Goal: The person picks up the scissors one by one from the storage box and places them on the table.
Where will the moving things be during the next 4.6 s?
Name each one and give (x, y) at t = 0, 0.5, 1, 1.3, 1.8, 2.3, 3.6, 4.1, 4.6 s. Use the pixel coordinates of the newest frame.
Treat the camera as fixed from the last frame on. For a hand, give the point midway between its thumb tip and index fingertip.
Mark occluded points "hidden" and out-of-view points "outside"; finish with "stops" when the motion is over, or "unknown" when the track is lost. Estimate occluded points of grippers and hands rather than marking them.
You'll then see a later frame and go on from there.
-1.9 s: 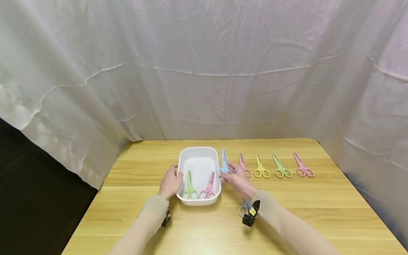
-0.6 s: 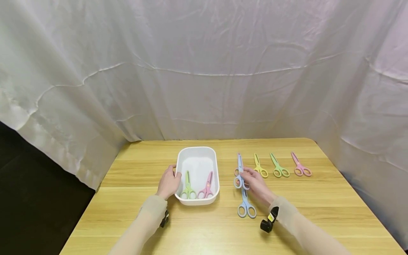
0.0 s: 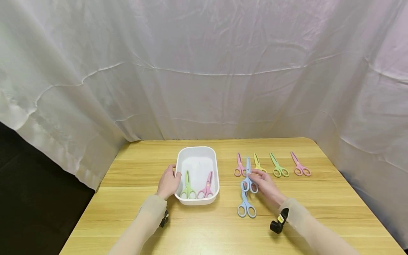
light blue scissors: (249, 178) (255, 181) (259, 185) (262, 189) (265, 196) (266, 197) stops
right hand: (248, 175) (254, 177) (259, 181) (262, 186) (265, 192) (265, 194) (269, 195) stops

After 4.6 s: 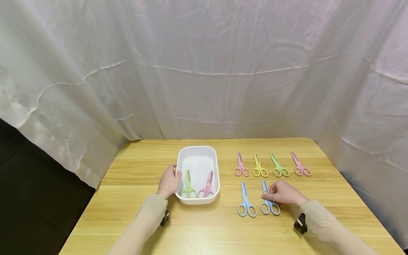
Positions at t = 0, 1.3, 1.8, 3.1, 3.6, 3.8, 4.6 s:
light blue scissors: (268, 200) (266, 192) stops
white plastic storage box: (198, 175) (198, 175) (197, 175) (200, 184) stops
left hand: (179, 168) (180, 168) (180, 167) (183, 175) (183, 167) stops
right hand: (269, 198) (261, 187) (241, 180) (203, 180) (196, 181) (193, 180) (189, 187)

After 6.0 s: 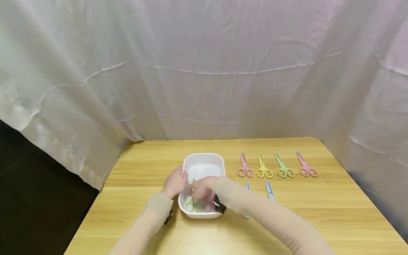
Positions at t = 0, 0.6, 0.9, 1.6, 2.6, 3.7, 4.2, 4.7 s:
light green scissors: (194, 198) (196, 191) (197, 188) (198, 188) (200, 184) (202, 181) (204, 181) (202, 179)
right hand: (192, 200) (195, 190) (196, 180) (196, 186) (201, 186) (201, 184) (204, 180) (201, 177)

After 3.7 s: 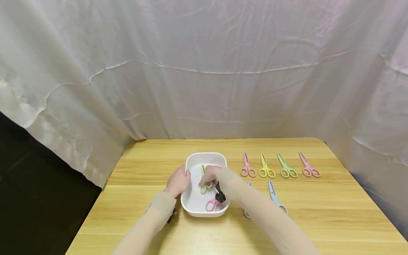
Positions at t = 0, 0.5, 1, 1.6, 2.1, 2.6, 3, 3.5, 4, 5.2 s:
light green scissors: (205, 181) (207, 181) (204, 178) (204, 174) (207, 174) (213, 174) (219, 176) (227, 175) (235, 177) (252, 178)
right hand: (204, 184) (206, 180) (203, 177) (203, 175) (205, 173) (211, 174) (216, 174) (223, 172) (231, 174) (246, 175)

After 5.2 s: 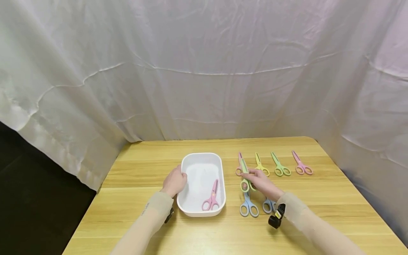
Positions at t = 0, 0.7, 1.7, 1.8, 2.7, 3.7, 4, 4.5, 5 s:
light green scissors: (247, 177) (255, 178) (263, 178) (264, 178) (273, 180) (285, 186) (288, 190) (290, 194) (291, 196)
right hand: (241, 174) (251, 177) (260, 178) (261, 178) (271, 181) (283, 186) (285, 189) (286, 191) (290, 194)

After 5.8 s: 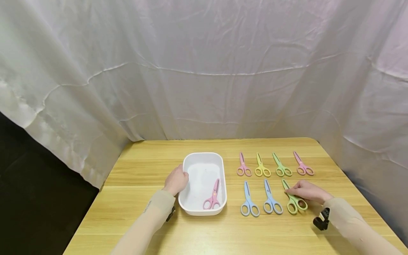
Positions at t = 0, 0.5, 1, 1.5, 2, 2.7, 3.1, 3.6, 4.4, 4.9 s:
right hand: (292, 195) (293, 195) (293, 195) (291, 193) (290, 193) (290, 191) (291, 190) (289, 187) (283, 182) (275, 179)

